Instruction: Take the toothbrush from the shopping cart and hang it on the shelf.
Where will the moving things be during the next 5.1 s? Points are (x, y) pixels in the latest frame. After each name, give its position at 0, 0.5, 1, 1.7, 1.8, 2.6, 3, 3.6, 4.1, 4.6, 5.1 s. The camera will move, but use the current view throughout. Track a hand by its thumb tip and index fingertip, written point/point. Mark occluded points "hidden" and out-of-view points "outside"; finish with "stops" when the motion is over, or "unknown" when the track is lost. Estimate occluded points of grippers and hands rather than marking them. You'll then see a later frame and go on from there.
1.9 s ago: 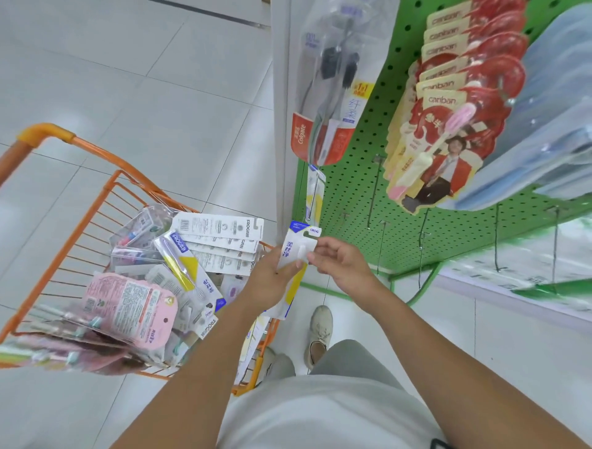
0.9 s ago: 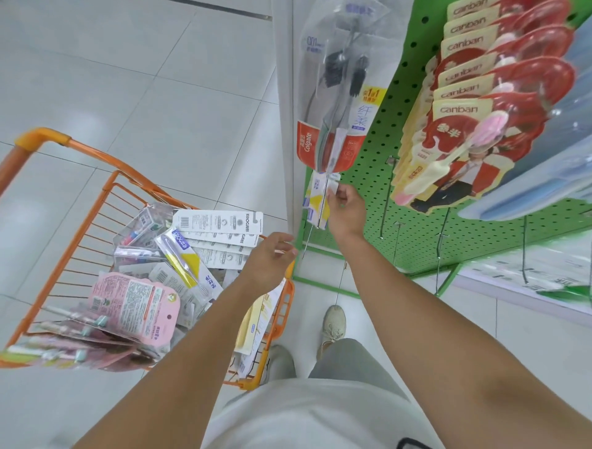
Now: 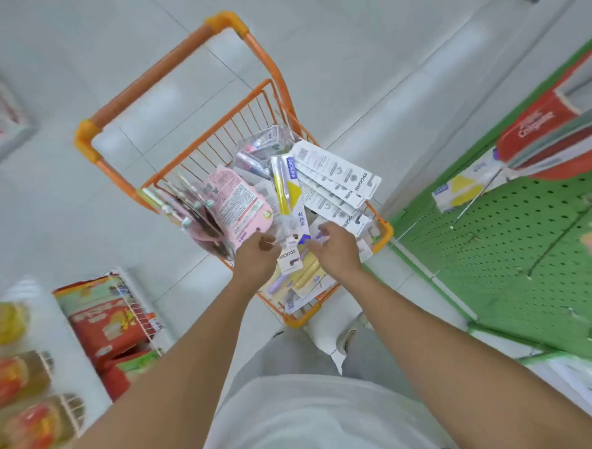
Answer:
white, yellow and blue toothbrush pack: (290, 197) (282, 223) (273, 216) (278, 196) (288, 196) (351, 247) (377, 250) (386, 246) (392, 252) (410, 267) (457, 211)
white, yellow and blue toothbrush pack: (337, 169) (337, 169) (325, 166) (299, 207) (313, 202) (409, 281) (424, 268) (472, 207) (482, 194) (482, 194) hidden
left hand: (279, 247)/(275, 241) (277, 255)/(280, 212) (276, 210)/(280, 207) (293, 191)/(306, 194) (314, 212)/(320, 201) (371, 260)/(338, 249) (401, 273)/(373, 250) (407, 249)/(392, 246) (407, 250)/(404, 243) (422, 260)/(412, 250) (381, 254)/(378, 245)
right hand: (306, 240)/(316, 233) (296, 250)/(305, 249) (346, 189)/(365, 166) (345, 188)/(345, 189) (352, 183)/(347, 185) (422, 274)/(419, 275) (427, 260)/(426, 264) (472, 201)/(464, 208) (437, 260)/(431, 260) (440, 259)/(443, 266) (471, 212)/(466, 214)

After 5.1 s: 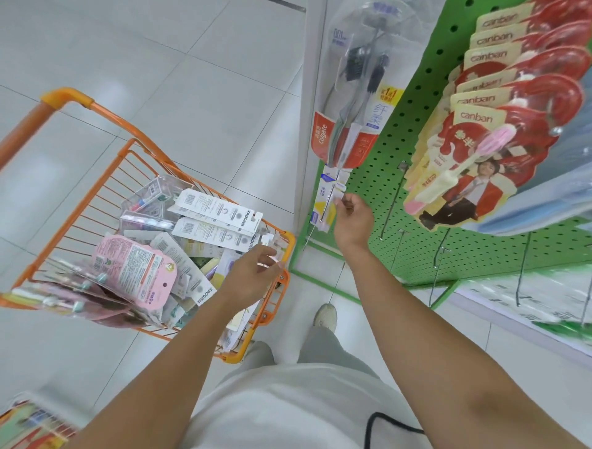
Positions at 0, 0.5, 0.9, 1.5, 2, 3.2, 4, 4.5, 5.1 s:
white, yellow and blue toothbrush pack: (327, 204) (329, 190) (329, 190) (329, 190) (329, 190) (329, 190) (329, 190) hidden hidden
white, yellow and blue toothbrush pack: (219, 210) (219, 210) (214, 210) (228, 218) (234, 221) (224, 278) (313, 250) (331, 200) (329, 193)
white, yellow and blue toothbrush pack: (219, 235) (219, 235) (219, 235) (216, 236) (214, 239) (204, 278) (265, 263) (276, 268) (297, 266)
left hand: (280, 261)/(277, 254) (208, 279)/(203, 268) (225, 260)/(224, 240) (221, 255)/(222, 237) (194, 241)/(199, 238) (196, 257)/(201, 255) (261, 252)/(269, 245) (272, 256)/(278, 255) (296, 256)/(300, 257)
right hand: (337, 201)/(335, 204) (262, 271)/(267, 262) (247, 220)/(251, 212) (261, 221)/(257, 224) (266, 240)/(255, 227) (215, 253)/(221, 250) (317, 236)/(316, 237) (328, 198)/(335, 204) (313, 251)/(314, 244)

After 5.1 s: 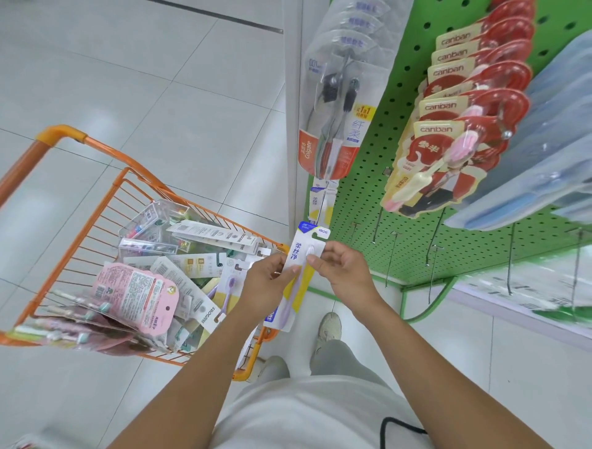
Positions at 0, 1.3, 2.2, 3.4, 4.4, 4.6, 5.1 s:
white, yellow and blue toothbrush pack: (296, 276) (314, 211) (314, 211) (314, 211) hidden hidden hidden
white, yellow and blue toothbrush pack: (216, 234) (216, 234) (196, 244) (158, 289) (271, 272) (278, 267) (285, 266)
white, yellow and blue toothbrush pack: hidden hidden hidden (217, 239) (312, 258) (313, 252) (315, 226)
left hand: (294, 267)/(299, 267) (234, 283)/(234, 284) (190, 278)/(147, 237) (154, 290)/(165, 291) (266, 272)/(273, 273) (270, 268)/(277, 267) (277, 267)/(282, 267)
right hand: (310, 260)/(310, 253) (325, 239)/(329, 248) (213, 234)/(216, 241) (246, 225)/(253, 242) (323, 235)/(320, 240) (321, 229)/(318, 238) (326, 204)/(324, 209)

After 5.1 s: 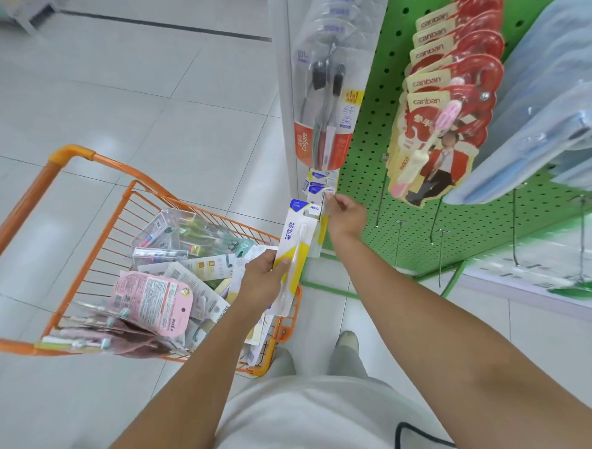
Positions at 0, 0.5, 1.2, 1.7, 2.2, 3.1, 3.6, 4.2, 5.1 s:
white, yellow and blue toothbrush pack: (292, 257) (305, 247) (310, 243) (308, 247) (313, 240) (315, 222) stops
white, yellow and blue toothbrush pack: (199, 292) (199, 292) (199, 292) (199, 292) (199, 292) (202, 294) (216, 302) (166, 324) (235, 267)
yellow and white twin toothbrush pack: hidden hidden hidden hidden hidden hidden hidden (180, 312) (217, 288)
left hand: (285, 259)/(290, 259) (300, 251)/(308, 250) (290, 252)/(292, 247) (275, 262)/(279, 257) (269, 271)/(273, 266) (206, 327)/(199, 323) (209, 305)/(207, 292) (153, 324)/(156, 335) (231, 264)/(236, 257)
right hand: (328, 195)/(326, 201) (309, 235)/(314, 226) (313, 239)/(315, 233) (311, 245)/(310, 236) (316, 235)/(315, 231) (214, 311)/(223, 306) (202, 298)/(208, 303) (203, 306)/(213, 306) (229, 234)/(235, 242)

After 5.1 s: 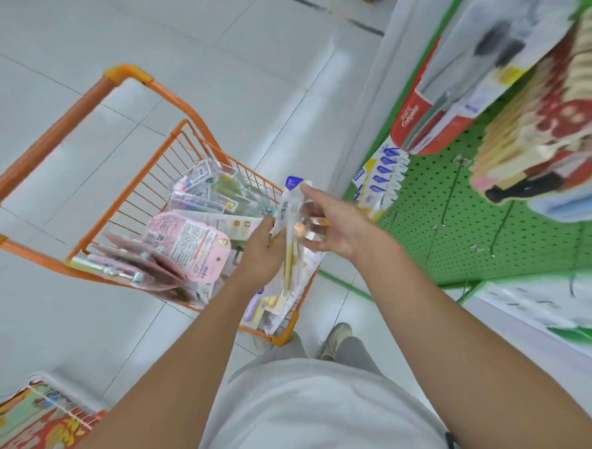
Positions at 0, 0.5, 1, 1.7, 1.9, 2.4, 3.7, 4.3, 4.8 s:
white, yellow and blue toothbrush pack: (285, 231) (259, 244) (326, 239) (366, 253) (367, 249) (357, 248) (356, 237) (369, 213) (369, 213)
yellow and white twin toothbrush pack: (298, 245) (297, 251) (352, 271) (418, 263) (425, 225) (424, 190) (431, 191) stops
left hand: (287, 227)/(292, 221) (286, 246)/(275, 222) (345, 248)/(340, 235) (377, 240)/(375, 243) (376, 237)/(378, 234) (368, 237)/(366, 237) (354, 233)/(352, 234) (230, 259)/(224, 254) (222, 273)/(213, 248)
right hand: (297, 195)/(301, 205) (285, 230)/(292, 211) (357, 253)/(359, 239) (430, 244)/(431, 242) (433, 220)/(430, 222) (440, 195)/(430, 208) (374, 229)/(373, 232) (270, 248)/(274, 240) (258, 213)/(267, 220)

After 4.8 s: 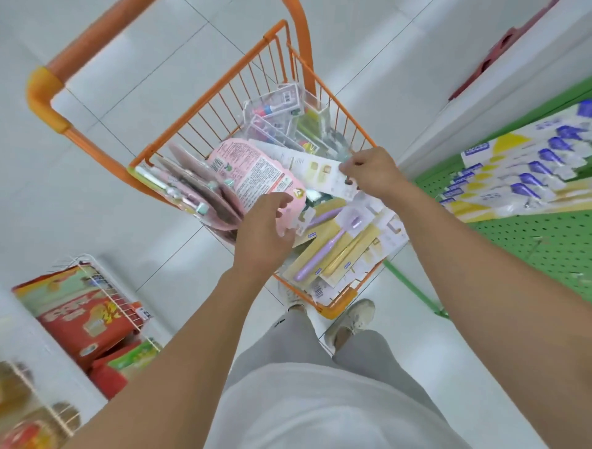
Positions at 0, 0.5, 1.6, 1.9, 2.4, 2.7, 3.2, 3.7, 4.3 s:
yellow and white twin toothbrush pack: (307, 169) (328, 173) (336, 225) (429, 247) (534, 356) (533, 368) (527, 348) (522, 322) (528, 332)
purple toothbrush pack: (324, 250) (324, 250) (368, 239) (426, 276) (520, 398) (498, 403) (490, 395) (554, 329) (485, 332)
left hand: (292, 230)/(288, 198) (323, 183)/(323, 193) (347, 204)/(334, 223) (444, 237)/(436, 241) (579, 371)/(535, 336) (545, 361)/(544, 357) (542, 359)/(544, 343) (540, 326)/(536, 314) (542, 329)/(522, 293)
right hand: (344, 169)/(352, 180) (402, 152)/(377, 185) (396, 244)/(403, 222) (473, 256)/(482, 250) (582, 337)/outside outside/(590, 335) outside/(589, 309) (587, 316)/(591, 320) (558, 303)/(565, 290)

